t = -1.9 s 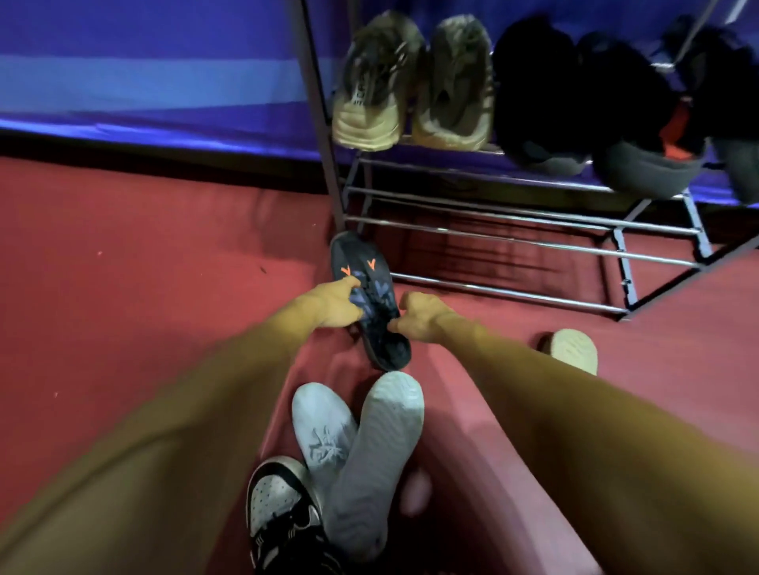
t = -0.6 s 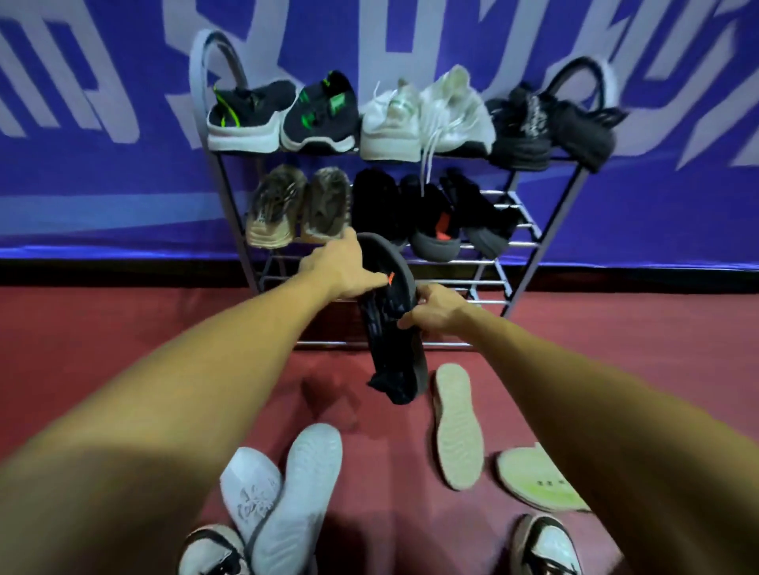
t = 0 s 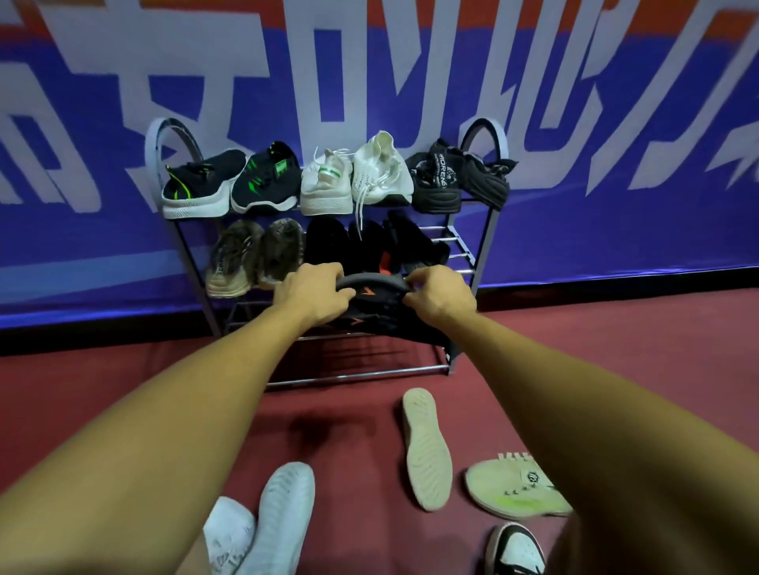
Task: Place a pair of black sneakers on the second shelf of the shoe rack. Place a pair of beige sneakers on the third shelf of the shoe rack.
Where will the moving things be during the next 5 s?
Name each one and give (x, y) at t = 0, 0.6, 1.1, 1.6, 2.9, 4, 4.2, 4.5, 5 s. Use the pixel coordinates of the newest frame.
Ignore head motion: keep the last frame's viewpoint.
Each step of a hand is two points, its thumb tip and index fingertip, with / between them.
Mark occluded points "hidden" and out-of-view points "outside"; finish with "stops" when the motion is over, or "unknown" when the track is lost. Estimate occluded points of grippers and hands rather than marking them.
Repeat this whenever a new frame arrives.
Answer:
black sneaker with orange marks: (382, 308) (395, 258) (435, 248) (451, 248) (458, 248) stops
beige sneaker: (426, 448) (426, 448) (426, 448) (426, 448) (426, 448) (425, 448) (424, 448) (416, 435) (354, 362)
left hand: (352, 288)/(339, 288) (361, 261)/(364, 268) (438, 251)/(412, 245) (460, 261)/(436, 253) (423, 304)/(429, 266) (418, 454)/(410, 437) (411, 448)/(408, 432) (397, 438)/(404, 402) (336, 370)/(341, 365)
right hand: (409, 296)/(403, 285) (397, 256)/(410, 274) (452, 249)/(455, 255) (470, 263)/(471, 266) (452, 287)/(462, 295) (424, 439)/(441, 436) (426, 443)/(437, 441) (421, 416)/(432, 419) (381, 353)/(377, 349)

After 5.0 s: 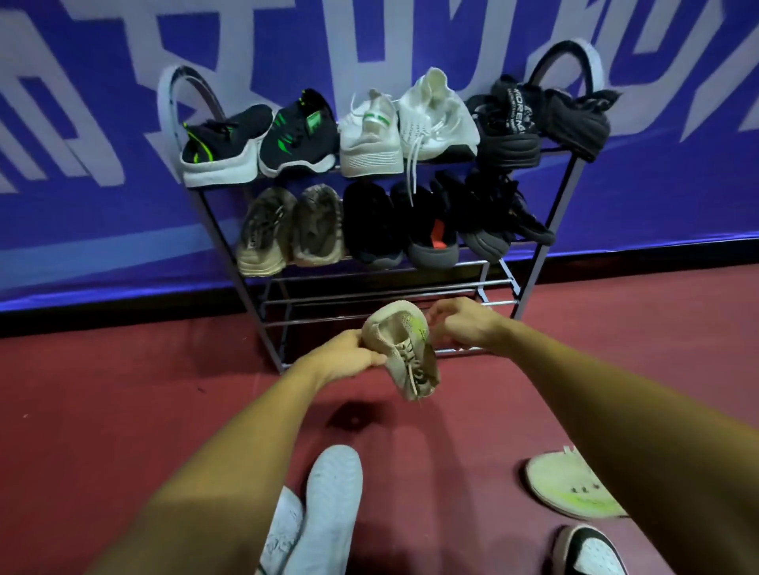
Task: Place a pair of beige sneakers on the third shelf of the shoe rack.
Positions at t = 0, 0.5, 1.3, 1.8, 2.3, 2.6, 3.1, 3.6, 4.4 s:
beige sneaker: (403, 347) (350, 354) (297, 305) (290, 302) stops
beige sneaker: (575, 484) (575, 484) (575, 484) (575, 484) (575, 484) (575, 484) (575, 484) (596, 479) (504, 408)
left hand: (384, 359)/(389, 352) (352, 404)/(349, 388) (281, 316)/(278, 308) (285, 335)/(274, 311) (313, 343)/(312, 339) (396, 377)/(394, 373) (510, 434)/(510, 431) (541, 465)/(548, 461) (444, 417)/(456, 409)
right hand: (437, 340)/(432, 335) (369, 328)/(375, 340) (302, 337)/(308, 318) (295, 329)/(307, 303) (353, 346)/(349, 333) (445, 388)/(444, 379) (556, 466)/(553, 468) (584, 489)/(611, 492) (520, 414)/(521, 406)

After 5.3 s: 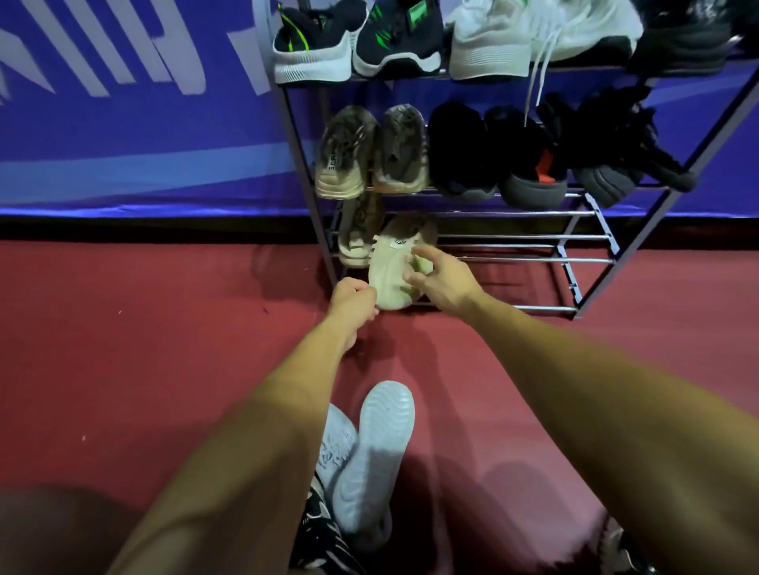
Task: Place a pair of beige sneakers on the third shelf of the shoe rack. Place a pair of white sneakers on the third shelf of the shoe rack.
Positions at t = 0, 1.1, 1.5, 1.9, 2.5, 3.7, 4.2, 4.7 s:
beige sneaker: (401, 261) (403, 228) stops
white sneaker: (374, 458) (374, 458) (374, 458) (377, 436) (400, 404) (473, 290) (466, 262) (466, 240)
left hand: (367, 302)/(375, 300) (389, 255)/(375, 244) (394, 322)/(388, 311) (371, 414)/(368, 397) (399, 374)/(395, 353) (445, 322)/(451, 324) (441, 289)/(454, 284) (451, 277)/(443, 250)
right hand: (406, 276)/(411, 252) (404, 250)/(417, 247) (402, 304)/(415, 304) (390, 389)/(407, 389) (421, 376)/(431, 387) (471, 289)/(466, 303) (484, 269)/(475, 270) (477, 286)/(469, 265)

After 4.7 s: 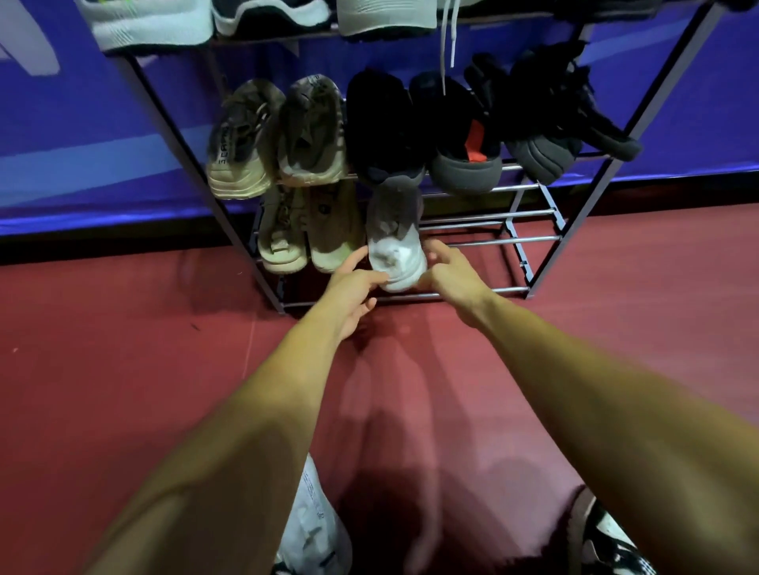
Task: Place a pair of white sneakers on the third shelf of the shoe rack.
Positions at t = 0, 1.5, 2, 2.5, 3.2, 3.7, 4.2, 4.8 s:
white sneaker: (314, 522) (294, 501) (296, 501) (315, 459) (413, 315) (415, 289) (426, 247) (444, 244)
left hand: (388, 276)/(378, 245) (277, 430)/(283, 418) (256, 449)/(265, 421) (306, 388)/(317, 366) (392, 349)/(385, 336) (342, 312)/(343, 304) (383, 251)/(372, 266) (427, 262)/(401, 226)
right hand: (416, 286)/(407, 260) (294, 424)/(304, 417) (282, 436)/(309, 428) (332, 401)/(340, 404) (456, 283)/(448, 293) (464, 280)/(468, 293) (471, 280)/(478, 277) (470, 288)/(452, 269)

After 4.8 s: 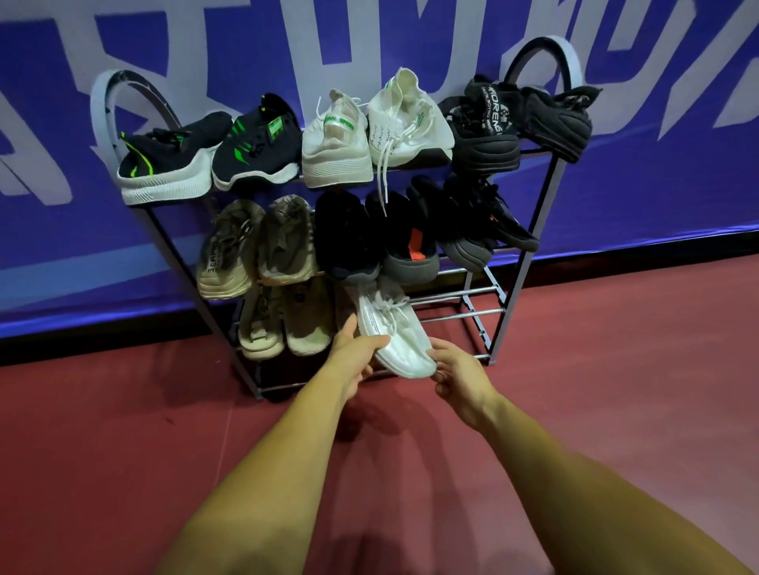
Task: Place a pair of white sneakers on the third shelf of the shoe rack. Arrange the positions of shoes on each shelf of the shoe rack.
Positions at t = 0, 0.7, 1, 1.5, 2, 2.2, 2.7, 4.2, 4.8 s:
white sneaker: (393, 328) (403, 292) (407, 287) (408, 293) (375, 313) stops
black sneaker with green stripes: (172, 160) (172, 160) (172, 160) (172, 160) (172, 160) (172, 160) (172, 160) (261, 99) (274, 117)
left hand: (388, 340)/(365, 310) (400, 337)/(385, 308) (404, 329)/(387, 306) (394, 330)/(378, 312) (356, 331)/(361, 312) (323, 306)/(328, 288) (226, 214)/(224, 181) (132, 124)/(160, 146) (245, 119)/(202, 154)
right hand: (426, 360)/(411, 345) (426, 331)/(427, 317) (430, 321)/(435, 310) (420, 331)/(417, 325) (390, 324)/(384, 311) (386, 296)/(378, 286) (283, 200)/(286, 178) (347, 51)/(328, 118) (331, 120)/(343, 124)

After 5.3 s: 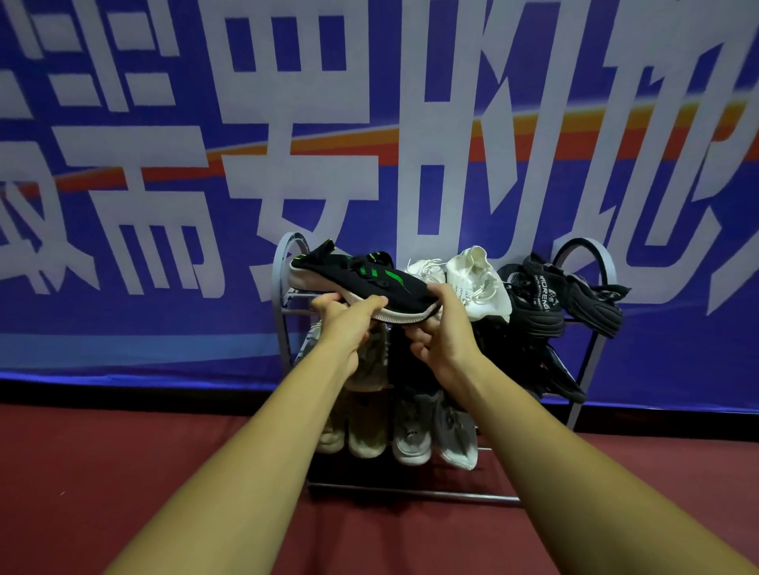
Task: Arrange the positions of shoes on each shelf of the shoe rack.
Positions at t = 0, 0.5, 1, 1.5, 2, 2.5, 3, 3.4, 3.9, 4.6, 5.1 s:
black sneaker with green stripes: (365, 285) (344, 281) (318, 283) (308, 279) (311, 281) (309, 281) (312, 287) stops
black sneaker with green stripes: (377, 260) (377, 260) (377, 260) (377, 260) (377, 260) (363, 271) (364, 273) (370, 283) stops
white sneaker with green heel tab: (425, 273) (425, 273) (425, 273) (425, 273) (425, 273) (425, 273) (425, 273) (425, 273) (425, 273) (434, 278) (403, 279)
left hand: (384, 297)/(346, 297) (345, 302)/(338, 291) (302, 306)/(292, 296) (301, 301)/(298, 294) (304, 287)/(288, 292) (310, 307)/(292, 304) (317, 310)/(292, 304) (326, 320)/(284, 301) (396, 328)/(391, 304) (412, 326)/(399, 299) (382, 286)/(384, 298)
right hand: (420, 293)/(412, 297) (348, 304)/(367, 309) (322, 315)/(335, 305) (310, 306)/(313, 296) (339, 316)/(345, 303) (363, 304)/(360, 292) (368, 305)/(363, 292) (371, 329)/(360, 309) (427, 330)/(416, 296) (433, 301)/(442, 288) (427, 308)/(438, 313)

